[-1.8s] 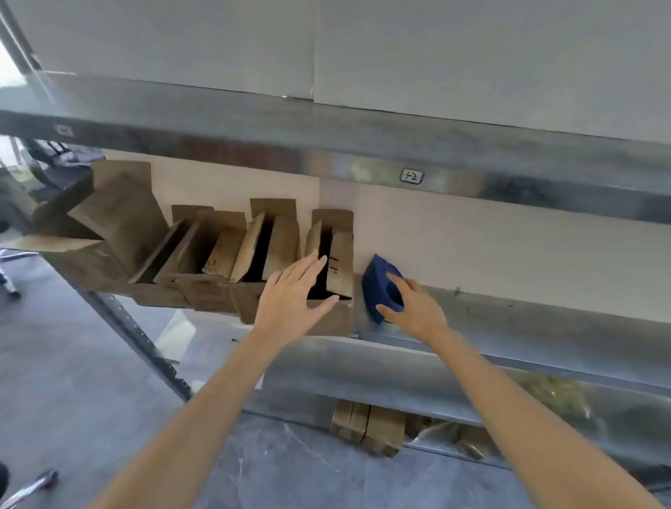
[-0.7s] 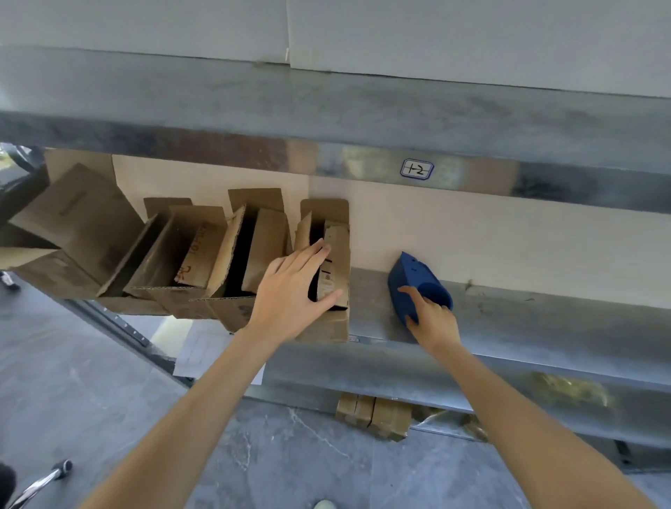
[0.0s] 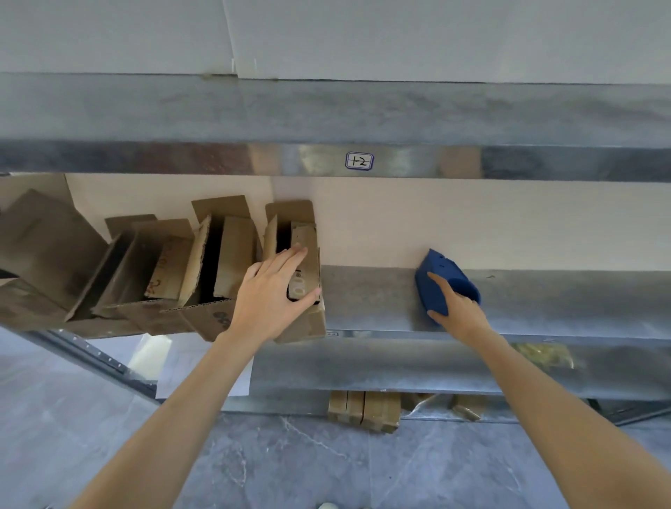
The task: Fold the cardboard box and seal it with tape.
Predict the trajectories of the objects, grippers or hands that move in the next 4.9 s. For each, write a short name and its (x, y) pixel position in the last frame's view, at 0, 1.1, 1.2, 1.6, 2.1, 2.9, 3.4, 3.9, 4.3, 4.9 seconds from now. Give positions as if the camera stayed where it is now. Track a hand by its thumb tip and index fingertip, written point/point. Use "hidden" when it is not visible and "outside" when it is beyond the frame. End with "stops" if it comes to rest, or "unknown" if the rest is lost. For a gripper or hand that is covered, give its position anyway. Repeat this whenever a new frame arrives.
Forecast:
small cardboard box: (297, 269) (293, 267) (294, 267) (317, 271) (352, 281) (354, 287) (358, 283) stops
left hand: (320, 286)/(305, 248) (307, 302)/(284, 268) (309, 305)/(290, 272) (316, 322)/(310, 284) (322, 317)/(327, 277) (309, 284)/(301, 240) (318, 274)/(305, 238) (329, 275)/(315, 258) (328, 271)/(321, 260) (327, 269)/(320, 266)
right hand: (431, 311)/(432, 273) (309, 297)/(310, 267) (310, 300)/(310, 272) (324, 309)/(327, 280) (367, 303)/(364, 275) (398, 272)/(396, 257) (406, 260)/(403, 249) (407, 263)/(409, 256) (401, 262)/(398, 236) (401, 265)/(399, 242)

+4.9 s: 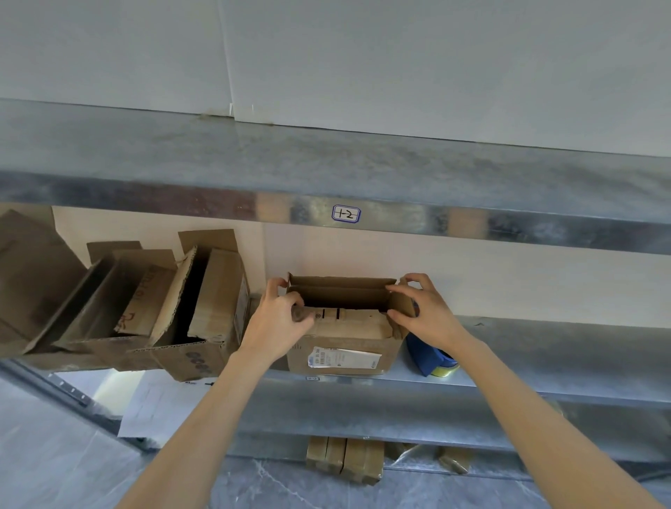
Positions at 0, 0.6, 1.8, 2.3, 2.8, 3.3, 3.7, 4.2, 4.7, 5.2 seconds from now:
small cardboard box: (345, 325) (346, 325) (352, 330) (360, 326) (359, 328) (365, 327) (367, 327) (366, 327) (367, 328) (364, 337)
blue tape dispenser: (431, 354) (431, 354) (431, 354) (431, 354) (431, 354) (428, 329) (439, 327) (443, 329) (462, 318) (384, 292)
left hand: (312, 312)/(305, 308) (306, 314)/(297, 313) (316, 322)/(313, 286) (341, 320)/(333, 304) (344, 319)/(342, 304) (343, 320)/(341, 305) (343, 320)/(342, 305) (343, 319)/(342, 304) (344, 320)/(343, 303) (341, 323)/(337, 304)
right hand: (388, 311)/(387, 287) (386, 314)/(390, 279) (394, 323)/(404, 285) (382, 320)/(391, 302) (377, 316)/(369, 297) (431, 308)/(427, 300) (419, 348)/(431, 314) (421, 347)/(426, 301) (447, 334)/(449, 292) (377, 308)/(368, 277)

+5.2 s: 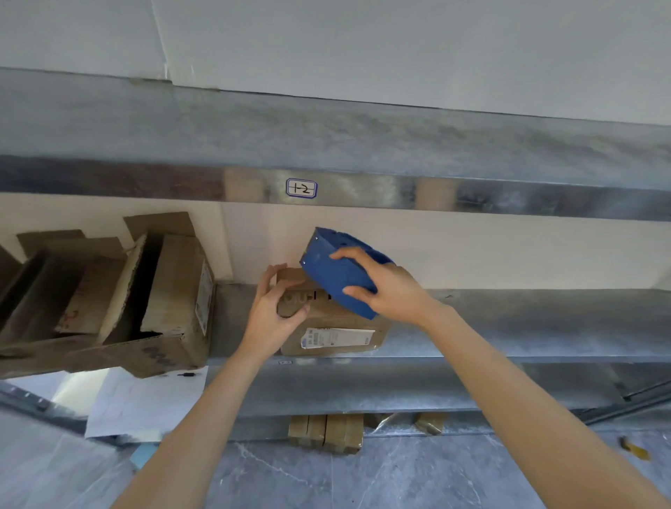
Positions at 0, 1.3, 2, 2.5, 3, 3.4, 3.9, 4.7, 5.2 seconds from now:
blue tape dispenser: (346, 272) (307, 365) (299, 382) hidden (337, 384) (471, 338) (523, 272) (438, 243) (487, 230)
left hand: (310, 306)/(305, 286) (285, 270)/(300, 257) (287, 282)/(309, 273) (292, 291)/(304, 271) (280, 286)/(293, 280) (275, 269)/(276, 267) (279, 272)/(278, 270) (281, 296)/(254, 272) (281, 301)/(257, 284)
right hand: (345, 288)/(334, 257) (339, 307)/(317, 270) (339, 322)/(316, 284) (337, 322)/(321, 280) (344, 313)/(322, 278) (367, 299)/(343, 263) (395, 303)/(371, 270) (411, 282)/(395, 252) (416, 283)/(401, 256)

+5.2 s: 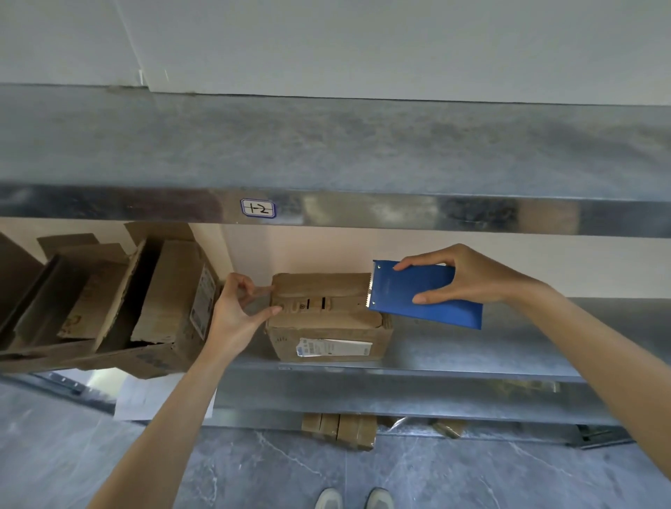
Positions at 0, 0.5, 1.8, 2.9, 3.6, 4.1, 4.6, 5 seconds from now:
blue tape dispenser: (424, 293) (423, 292) (419, 291) (423, 291) (450, 287) (463, 291) (477, 294) (454, 302)
left hand: (275, 309)/(250, 292) (276, 311)/(252, 298) (265, 300)/(267, 304) (335, 302)/(323, 267) stops
right hand: (412, 298)/(396, 268) (410, 295)/(394, 271) (410, 292)/(390, 271) (413, 290)/(395, 269) (442, 290)/(416, 267) (457, 297)/(433, 272) (469, 299)/(445, 275) (437, 306)/(419, 284)

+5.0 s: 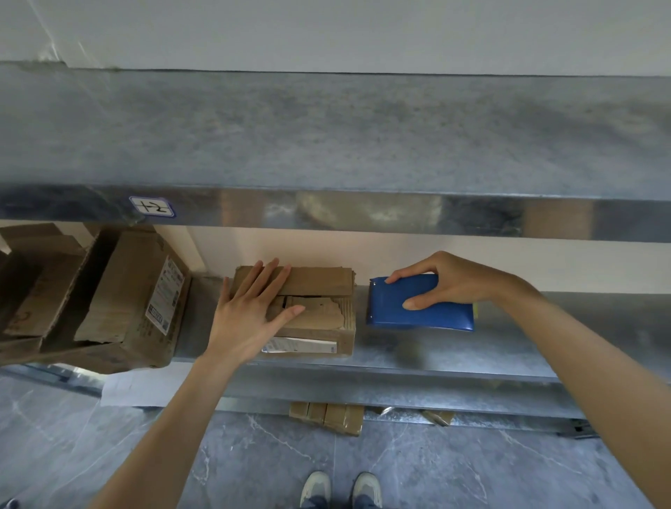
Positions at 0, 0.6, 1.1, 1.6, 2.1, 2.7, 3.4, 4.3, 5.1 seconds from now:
small cardboard box: (299, 310) (291, 313) (281, 316) (275, 317) (274, 313) (267, 307) (268, 311) (256, 306) (239, 315)
blue tape dispenser: (419, 302) (393, 320) (390, 305) (387, 309) (401, 306) stops
left hand: (299, 303)/(286, 262) (301, 304)/(288, 263) (301, 312)/(286, 263) (292, 318)/(280, 269) (292, 320)/(277, 270) (277, 319)/(282, 279) (284, 316)/(260, 259) (282, 319)/(265, 268) (262, 310)/(242, 260)
right hand: (403, 305)/(386, 281) (366, 327)/(355, 297) (381, 310)/(379, 277) (379, 307)/(389, 272) (316, 287)/(318, 258) (306, 308)/(293, 283) (317, 284)/(319, 256) (309, 296)/(310, 262) (329, 301)/(329, 271)

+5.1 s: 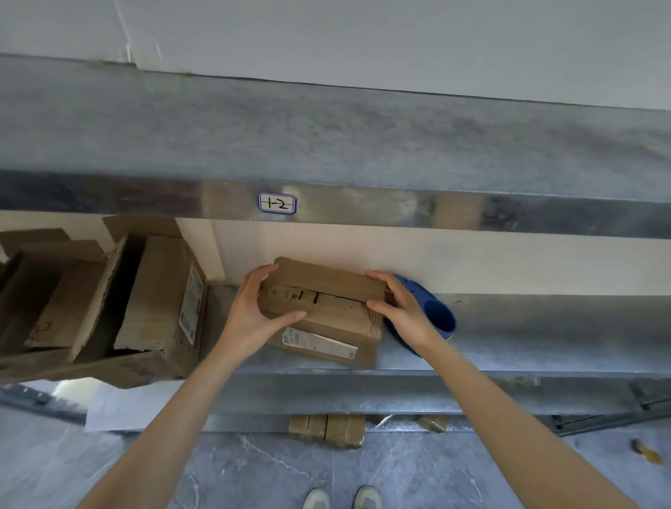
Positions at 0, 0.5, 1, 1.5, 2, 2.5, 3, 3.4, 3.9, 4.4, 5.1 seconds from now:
small cardboard box: (323, 312) (322, 331) (423, 377) (467, 395) stops
blue tape dispenser: (425, 313) (425, 313) (425, 313) (411, 314) (411, 311) (411, 307) (435, 286) (420, 333) (423, 353) (419, 361) (465, 354)
left hand: (306, 313)/(281, 264) (295, 310)/(259, 287) (322, 319)/(277, 295) (325, 326)/(292, 296) (323, 337)/(294, 308) (315, 345)/(290, 312) (336, 331)/(324, 298) (349, 330)/(349, 295) (354, 352)/(375, 336) (336, 348)/(360, 323) (345, 375)/(345, 345)
right hand: (367, 304)/(364, 275) (360, 318)/(355, 280) (361, 319)/(358, 284) (414, 315)/(408, 288) (420, 332)/(394, 289) (412, 318)/(397, 283) (434, 292)/(425, 259) (428, 351)/(398, 324) (435, 376)/(399, 352) (428, 380)/(400, 356) (468, 367)/(442, 345)

